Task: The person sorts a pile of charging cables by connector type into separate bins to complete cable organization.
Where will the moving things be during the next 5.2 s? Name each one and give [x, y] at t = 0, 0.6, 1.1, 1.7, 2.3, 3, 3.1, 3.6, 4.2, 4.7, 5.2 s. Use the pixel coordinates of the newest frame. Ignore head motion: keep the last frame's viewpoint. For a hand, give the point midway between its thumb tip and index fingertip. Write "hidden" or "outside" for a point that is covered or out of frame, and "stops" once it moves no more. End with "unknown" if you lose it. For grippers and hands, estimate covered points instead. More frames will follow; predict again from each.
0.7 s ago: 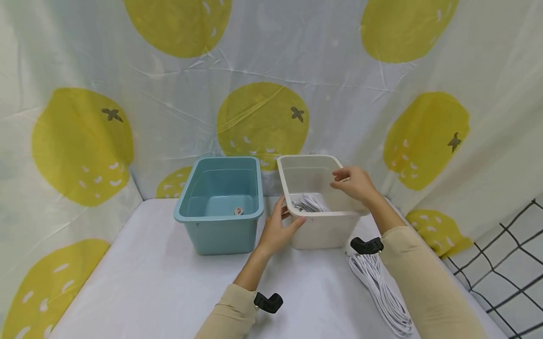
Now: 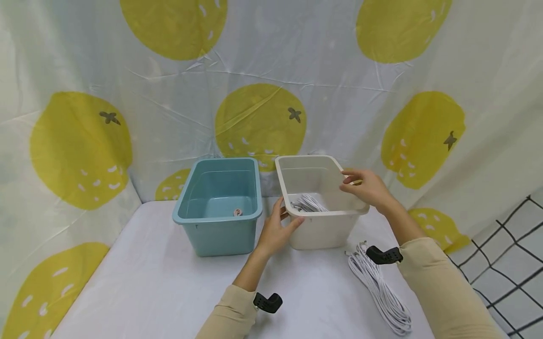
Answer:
coiled white charging cable: [380, 282] [380, 282] [380, 282] [380, 282] [380, 282] [381, 283] [380, 283] [382, 279] [387, 270] [405, 260] [413, 240]
right hand: [347, 180] [361, 193] [370, 214] [379, 239] [385, 262] [386, 281] [385, 282] [389, 279] [397, 272] [415, 262] [424, 245]

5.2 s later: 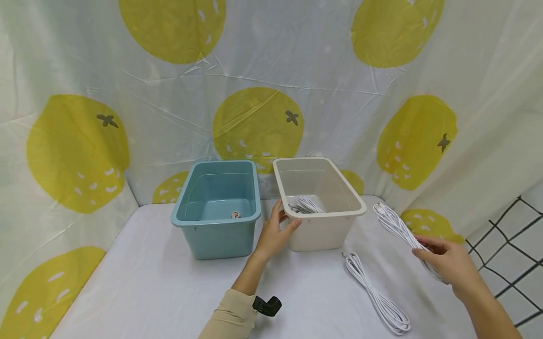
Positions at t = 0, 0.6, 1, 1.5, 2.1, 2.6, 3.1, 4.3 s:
coiled white charging cable: [409, 240] [389, 212] [364, 196] [348, 181] [311, 203] stops
right hand: [420, 245] [398, 217] [374, 201] [357, 184] [341, 172] [341, 177] [346, 182] [370, 225]

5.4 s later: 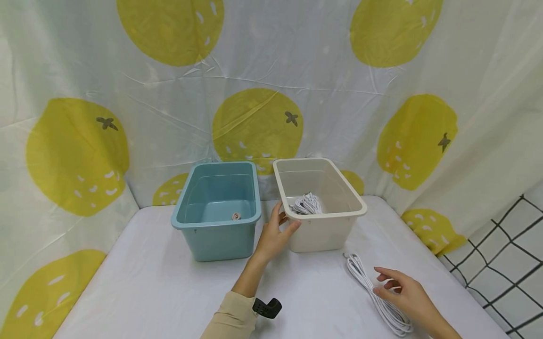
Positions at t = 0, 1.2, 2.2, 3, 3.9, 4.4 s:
coiled white charging cable: [376, 296] [378, 289] [388, 254] [363, 212] [335, 179] [320, 205]
right hand: [380, 281] [382, 291] [391, 255] [368, 214] [340, 178] [330, 180]

